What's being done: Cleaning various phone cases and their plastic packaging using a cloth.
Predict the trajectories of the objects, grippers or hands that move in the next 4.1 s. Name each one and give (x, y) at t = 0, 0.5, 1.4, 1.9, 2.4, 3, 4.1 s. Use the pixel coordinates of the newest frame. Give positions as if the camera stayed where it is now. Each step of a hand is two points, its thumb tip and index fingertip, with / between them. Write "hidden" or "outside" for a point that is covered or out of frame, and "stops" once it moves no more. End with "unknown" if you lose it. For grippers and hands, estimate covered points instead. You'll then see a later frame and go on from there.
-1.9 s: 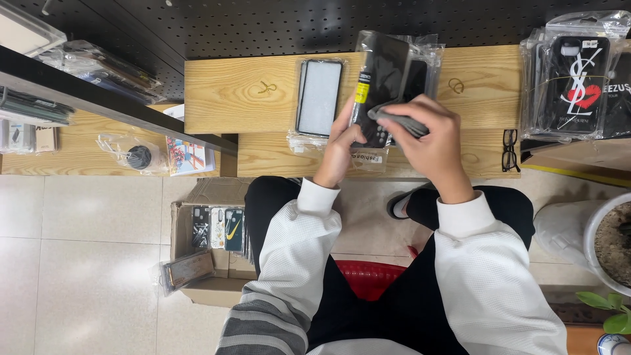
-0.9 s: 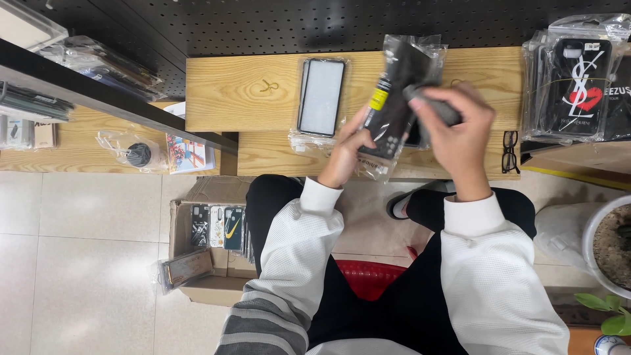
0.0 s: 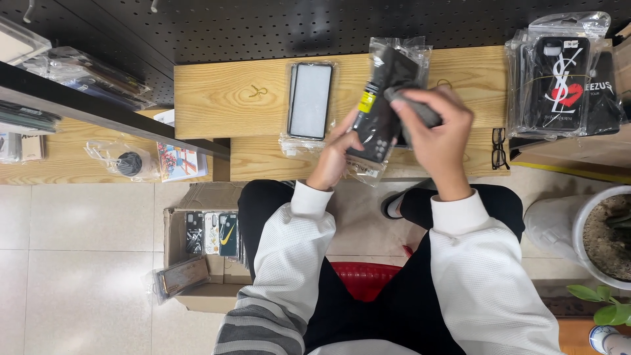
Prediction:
black phone case in plastic bag with yellow sticker: (384, 106) (385, 106) (386, 105) (351, 91) (382, 106) (376, 104) (362, 87)
gray cleaning cloth: (415, 106) (403, 118) (409, 118) (386, 129) (426, 104) (416, 110) (438, 103)
left hand: (361, 141)/(368, 96) (367, 147)/(376, 94) (359, 116)/(382, 99) (330, 110)/(336, 95) (366, 113)/(378, 94) (356, 114)/(376, 102) (341, 102)/(306, 74)
right hand: (396, 102)/(401, 94) (380, 110)/(383, 103) (385, 111)/(391, 103) (368, 128)/(365, 122) (403, 98)/(411, 93) (394, 105)/(401, 98) (421, 86)/(431, 78)

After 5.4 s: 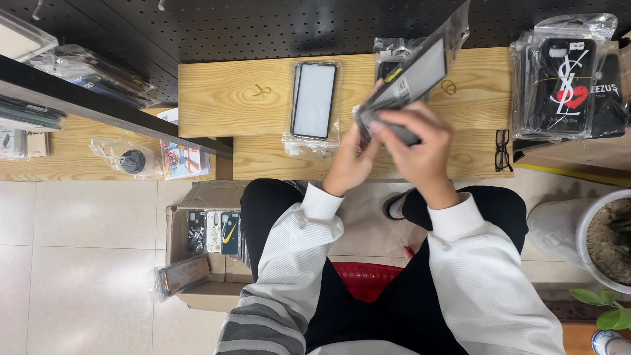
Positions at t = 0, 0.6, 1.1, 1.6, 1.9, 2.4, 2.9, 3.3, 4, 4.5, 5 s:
black phone case in plastic bag with yellow sticker: (406, 81) (411, 91) (417, 100) (390, 78) (392, 81) (375, 65) (411, 97) (407, 93) (379, 74) (396, 105) (405, 97)
gray cleaning cloth: (392, 128) (430, 109) (466, 94) (404, 118) (447, 100) (408, 116) (462, 96) (421, 110) (456, 95) stops
left hand: (384, 125)/(384, 88) (391, 130)/(392, 101) (392, 138)/(396, 110) (371, 118)/(371, 91) (371, 120)/(371, 89) (357, 116)/(355, 88) (387, 133)/(391, 103) (387, 137)/(390, 104) (346, 104)/(354, 75) (412, 157)/(407, 116) (334, 124)/(301, 94)
right hand: (374, 123)/(378, 117) (405, 98)/(411, 94) (457, 77)/(462, 67) (381, 114)/(385, 109) (426, 85)/(434, 81) (386, 107)/(391, 102) (448, 77)/(454, 71) (395, 102)/(402, 96) (441, 80)/(448, 76) (454, 76)/(461, 72) (449, 76)/(457, 72)

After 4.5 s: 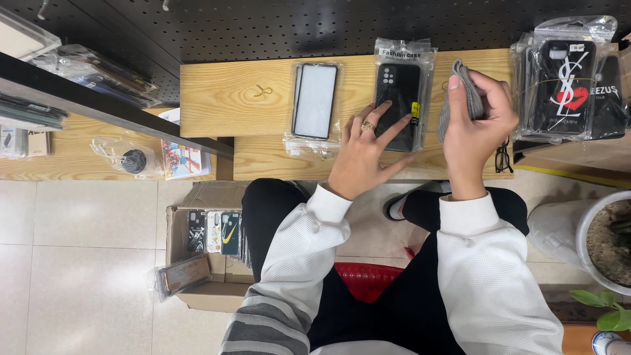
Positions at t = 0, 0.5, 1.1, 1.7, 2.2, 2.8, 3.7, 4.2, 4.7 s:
black phone case in plastic bag with yellow sticker: (398, 106) (425, 95) stops
yellow phone case in plastic bag: (315, 102) (315, 102) (322, 98) (357, 54) (412, 60) (408, 87) (424, 94) (409, 87) (413, 88)
gray cleaning cloth: (466, 95) (462, 95) (462, 96) (421, 113) (395, 129) (408, 121) (423, 112) (396, 130) (406, 124)
left hand: (414, 158)/(410, 117) (337, 125)/(304, 95) (338, 125)/(307, 88) (340, 104)/(323, 55) (331, 99)/(378, 84) (343, 124)/(379, 108) (353, 123)/(391, 123) (355, 130)/(372, 118) (356, 136)/(379, 127)
right hand: (457, 78)/(464, 74) (452, 78)/(460, 74) (448, 81)/(458, 75) (397, 106)/(406, 100) (384, 124)/(373, 119) (392, 120)/(388, 113) (406, 107)/(405, 98) (387, 120)/(379, 113) (389, 120)/(387, 112)

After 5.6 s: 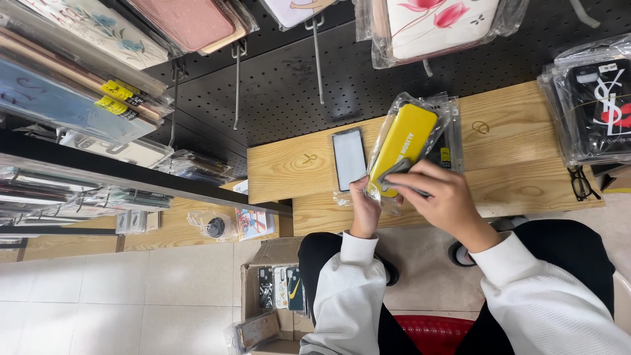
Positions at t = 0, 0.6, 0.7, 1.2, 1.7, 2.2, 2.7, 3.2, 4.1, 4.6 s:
yellow phone case in plastic bag: (402, 148) (426, 167) (428, 166) (418, 162) (400, 152) (385, 147) (400, 152) (402, 155) (407, 170) (387, 145)
gray cleaning cloth: (404, 181) (473, 149) (478, 148) (463, 150) (438, 162) (420, 171) (456, 153) (406, 199) (460, 154) (444, 165)
left hand: (378, 179)/(377, 175) (383, 182)/(416, 175) (387, 181)/(419, 209) (380, 178)/(419, 181) (356, 175)/(403, 173) (350, 173)/(392, 162) (358, 175)/(404, 174) (367, 173)/(390, 169) (363, 177)/(405, 191) (343, 192)/(383, 161)
right hand: (402, 181)/(386, 175) (452, 136)/(461, 130) (457, 133)/(466, 128) (445, 140)/(447, 134) (424, 155)/(420, 150) (405, 169)/(401, 165) (435, 148)/(437, 142) (399, 199)/(388, 200) (438, 149)/(439, 124) (425, 144)/(426, 141)

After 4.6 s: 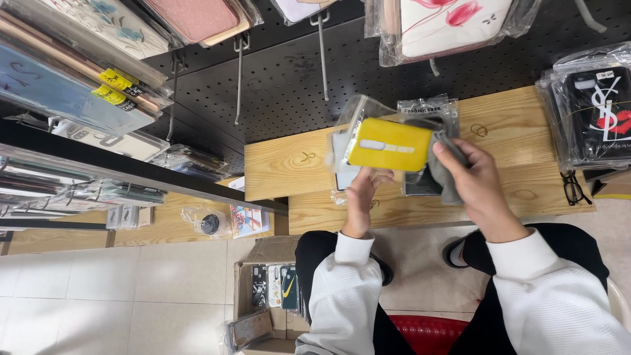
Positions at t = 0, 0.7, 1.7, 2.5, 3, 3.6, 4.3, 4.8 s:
yellow phone case in plastic bag: (389, 145) (365, 171) (413, 198) (404, 192) (356, 172) (367, 167) (394, 182) (401, 189)
gray cleaning cloth: (447, 166) (440, 171) (448, 171) (415, 185) (399, 205) (418, 182) (437, 170) (448, 166)
left hand: (344, 191)/(384, 161) (379, 175)/(377, 139) (407, 178)/(422, 177) (378, 148)/(396, 149) (323, 169)/(368, 149) (325, 158)/(355, 144) (395, 166)/(395, 164) (409, 174)/(401, 171)
right hand: (428, 145)/(429, 142) (419, 164)/(426, 158) (428, 160)/(426, 154) (400, 180)/(390, 175) (383, 206)/(373, 206) (401, 179)/(395, 176) (413, 165)/(413, 160) (427, 153)/(428, 150)

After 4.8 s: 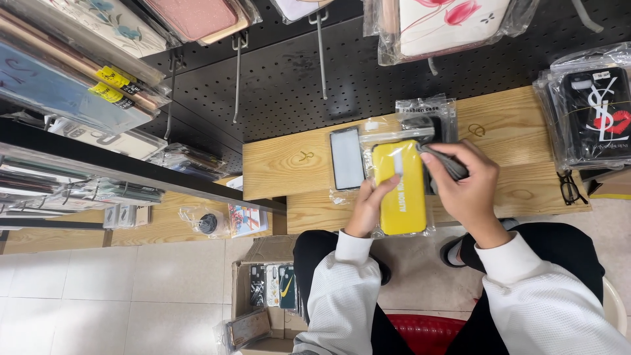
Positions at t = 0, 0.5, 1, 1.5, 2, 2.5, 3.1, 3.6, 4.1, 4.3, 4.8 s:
yellow phone case in plastic bag: (399, 187) (362, 170) (386, 178) (384, 180) (403, 185) (417, 180) (407, 183) (379, 180) (372, 177) (361, 173) (357, 172)
gray cleaning cloth: (447, 165) (416, 181) (431, 170) (430, 171) (444, 175) (460, 174) (444, 173) (412, 182) (412, 183) (405, 190) (404, 190)
left hand: (408, 172)/(399, 170) (353, 151)/(350, 159) (384, 161)/(376, 164) (380, 162)/(373, 164) (413, 183)/(414, 185) (419, 192)/(418, 171) (412, 192)/(409, 179) (377, 166)/(386, 174) (358, 160)/(358, 169) (345, 154)/(346, 164) (338, 149)/(342, 158)
right hand: (426, 152)/(427, 149) (400, 178)/(395, 174) (407, 167)/(409, 162) (409, 170)/(411, 165) (424, 161)/(424, 158) (440, 162)/(446, 155) (422, 158)/(424, 156) (395, 178)/(390, 173) (394, 181)/(387, 177) (390, 188)/(381, 185) (389, 190)/(381, 186)

